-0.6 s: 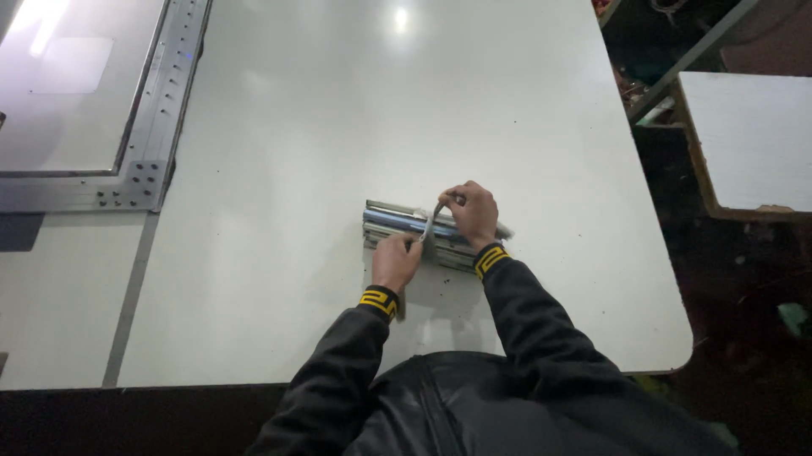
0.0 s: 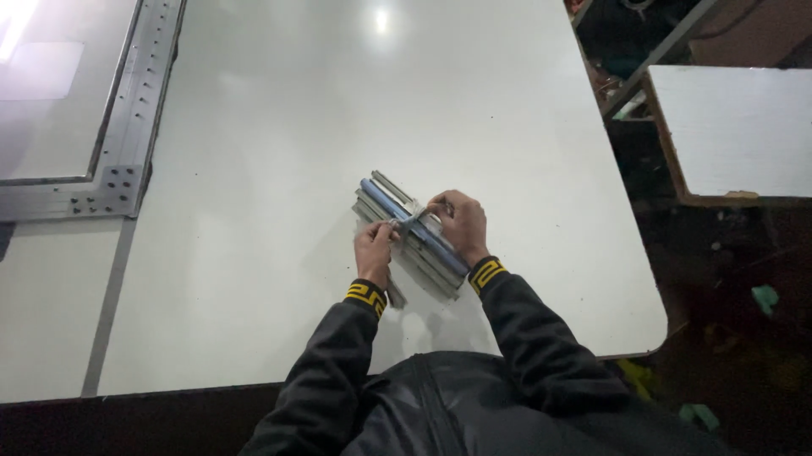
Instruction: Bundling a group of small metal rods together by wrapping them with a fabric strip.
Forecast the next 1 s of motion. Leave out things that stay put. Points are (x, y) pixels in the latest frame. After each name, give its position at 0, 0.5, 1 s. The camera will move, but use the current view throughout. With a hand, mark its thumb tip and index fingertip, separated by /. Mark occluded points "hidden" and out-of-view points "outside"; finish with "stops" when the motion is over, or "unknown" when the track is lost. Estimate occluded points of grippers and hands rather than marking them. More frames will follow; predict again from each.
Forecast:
right hand: (427, 201)/(429, 206) (445, 209)/(445, 214) (442, 207)/(442, 218)

